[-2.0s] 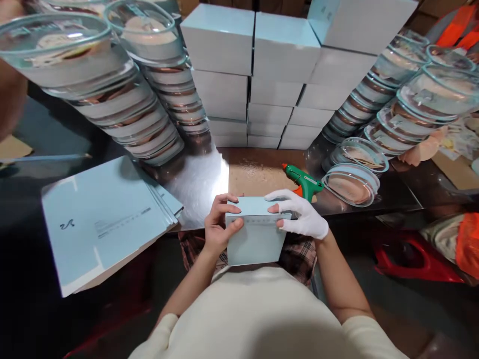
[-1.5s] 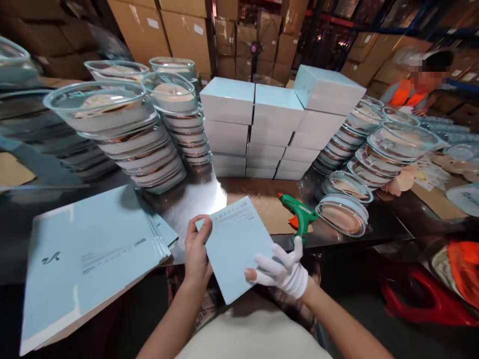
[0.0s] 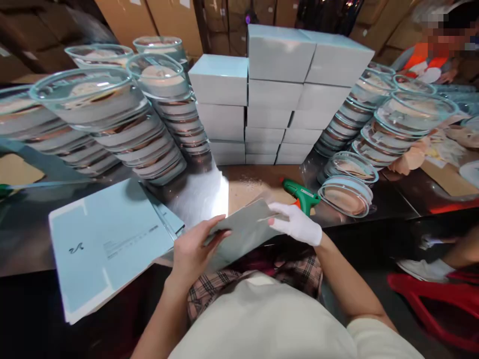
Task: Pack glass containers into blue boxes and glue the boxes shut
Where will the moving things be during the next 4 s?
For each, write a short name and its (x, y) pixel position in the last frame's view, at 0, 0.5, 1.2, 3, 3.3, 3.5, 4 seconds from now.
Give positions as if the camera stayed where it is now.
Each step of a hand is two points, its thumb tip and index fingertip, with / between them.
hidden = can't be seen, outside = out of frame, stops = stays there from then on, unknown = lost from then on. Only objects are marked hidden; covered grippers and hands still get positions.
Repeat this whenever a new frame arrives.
green hot glue gun: (301, 193) (301, 193) (301, 193) (288, 230) (286, 223) (306, 206) (292, 187)
light blue cardboard box: (238, 231) (256, 229) (235, 242) (262, 246) (259, 243) (257, 239) (261, 243)
left hand: (227, 229)/(226, 217) (236, 234)/(238, 229) (237, 242)/(228, 224) (261, 230)/(254, 222) (258, 230)/(251, 222) (250, 230)/(243, 222) (250, 238)/(242, 228)
right hand: (264, 221)/(259, 218) (286, 214)/(278, 204) (311, 220)/(296, 202) (278, 248)/(277, 238) (280, 239)/(284, 235) (296, 220)/(300, 224) (271, 209)/(270, 202)

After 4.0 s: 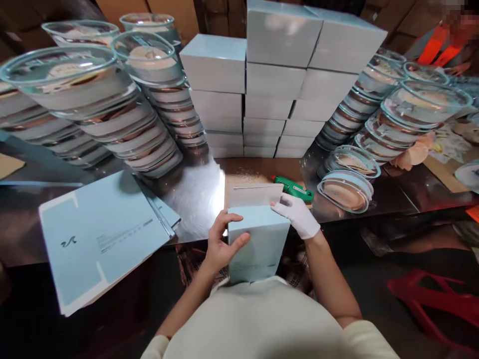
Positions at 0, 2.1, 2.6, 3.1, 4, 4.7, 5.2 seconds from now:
green hot glue gun: (294, 188) (294, 188) (294, 188) (294, 188) (318, 186) (275, 228) (302, 189)
light blue cardboard box: (258, 239) (254, 212) (254, 212) (255, 212) (254, 231) (257, 240) (255, 231)
oval glass container with lid: (345, 191) (252, 186) hidden hidden hidden hidden hidden
left hand: (247, 235)/(239, 224) (234, 216)/(233, 200) unknown
right hand: (270, 205)/(269, 198) (312, 191)/(283, 166) unknown

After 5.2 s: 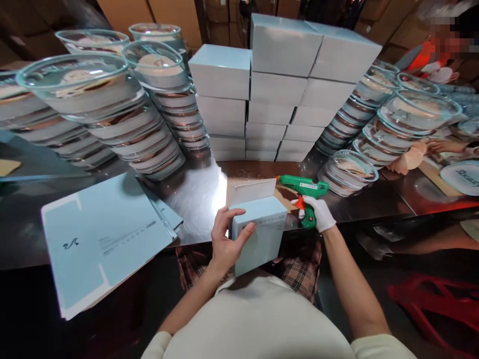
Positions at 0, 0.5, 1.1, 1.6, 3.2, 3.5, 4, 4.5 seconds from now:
light blue cardboard box: (258, 232) (263, 239) (257, 243) (242, 222) (221, 39) stops
light blue cardboard box: (103, 239) (103, 239) (103, 239) (103, 239) hidden (237, 248) (234, 244) (267, 233)
left hand: (250, 224)/(242, 216) (247, 222)/(236, 211) (241, 220)/(236, 216) (209, 197)/(207, 199) unknown
right hand: (300, 195)/(296, 205) (281, 201)/(272, 193) (276, 229)/(264, 218) (252, 257)/(249, 251) (276, 224)/(277, 206) unknown

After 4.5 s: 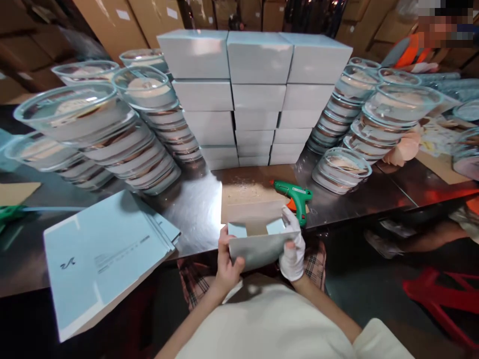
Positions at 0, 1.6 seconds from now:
green hot glue gun: (294, 195) (282, 230)
light blue cardboard box: (260, 237) (256, 250)
left hand: (242, 261)/(237, 241) (252, 234)/(246, 226)
right hand: (285, 235)/(282, 209) (277, 240)/(282, 240)

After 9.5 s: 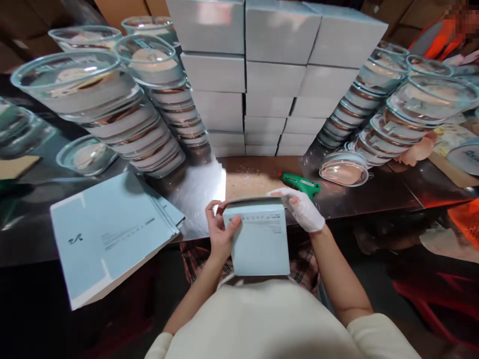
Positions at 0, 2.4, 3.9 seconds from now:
light blue cardboard box: (258, 237) outside hidden
light blue cardboard box: (109, 234) (210, 203) (264, 229)
left hand: (238, 216)/(225, 203) (180, 221)/(165, 200) unknown
right hand: (287, 201)/(270, 195) (294, 196)/(290, 195) (287, 217)/(286, 203)

